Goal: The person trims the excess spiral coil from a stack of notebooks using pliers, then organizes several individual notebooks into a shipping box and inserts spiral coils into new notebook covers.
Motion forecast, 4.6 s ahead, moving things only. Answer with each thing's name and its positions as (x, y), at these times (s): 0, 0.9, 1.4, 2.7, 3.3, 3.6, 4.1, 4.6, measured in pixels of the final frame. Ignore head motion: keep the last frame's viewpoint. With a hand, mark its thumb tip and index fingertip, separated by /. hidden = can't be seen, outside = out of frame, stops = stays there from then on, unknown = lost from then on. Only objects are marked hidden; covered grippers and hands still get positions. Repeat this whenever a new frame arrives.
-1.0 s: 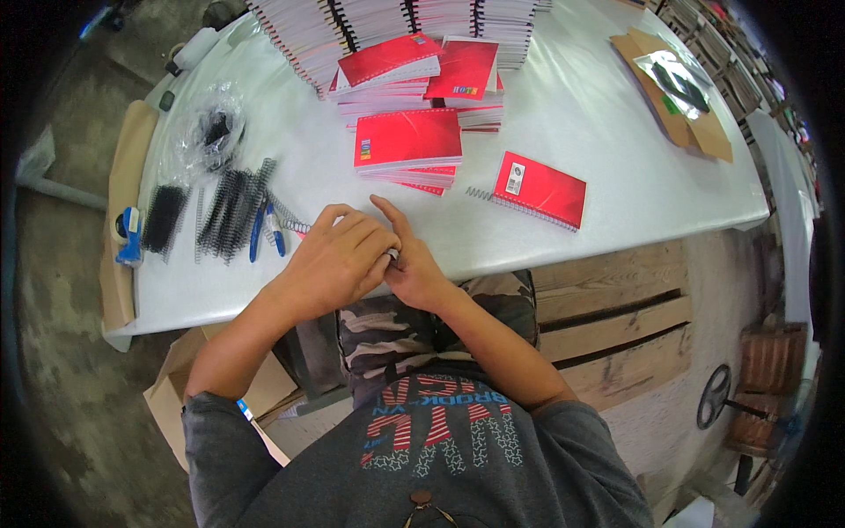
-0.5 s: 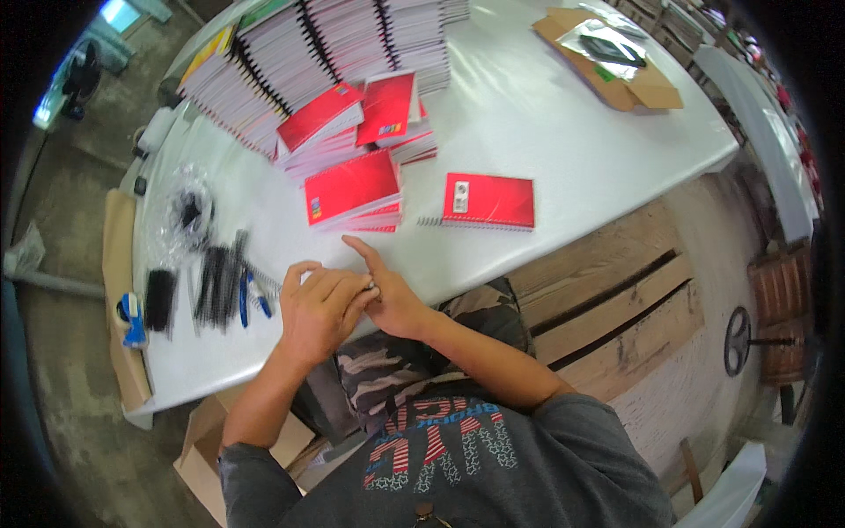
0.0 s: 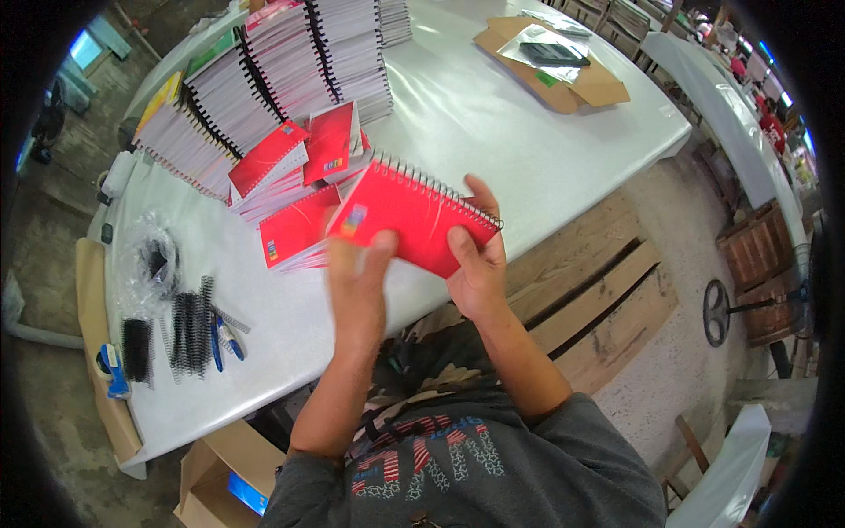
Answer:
red spiral-bound notebook: (415, 218) (435, 216) stops
red notebook with punched edge: (298, 227) (298, 227) (296, 231) (334, 306) stops
black spiral coil: hidden hidden hidden (200, 292) (284, 313) (255, 357) (255, 355) (273, 312)
left hand: (382, 231)/(346, 206) (347, 247)/(338, 219) (310, 248)/(305, 231) (202, 299)/(191, 304) (276, 307)/(285, 326) (268, 285)/(271, 325) (280, 288)/(273, 323) (290, 320)/(284, 292)
right hand: (438, 232)/(456, 182) (479, 252)/(492, 232) (385, 240)/(371, 238) (348, 307)/(336, 292) stops

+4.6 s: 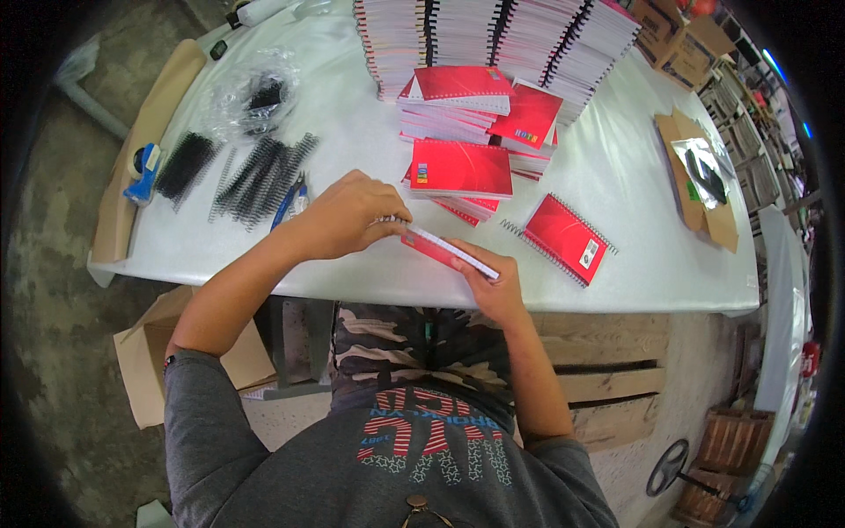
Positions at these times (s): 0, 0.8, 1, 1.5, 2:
red notebook with punched edge: (446, 252) (410, 294) (402, 292) (385, 272) (363, 238)
black spiral coil: (384, 219) (381, 270) (351, 260) (365, 255) (355, 223)
left hand: (395, 238)/(409, 209) (393, 304)/(353, 241) (399, 318)/(376, 256) (419, 361)/(412, 288) (436, 287)/(436, 236)
right hand: (458, 263)/(450, 241) (421, 301)/(405, 280) (420, 304)/(403, 279) (402, 300)/(397, 265) (399, 288)/(392, 261)

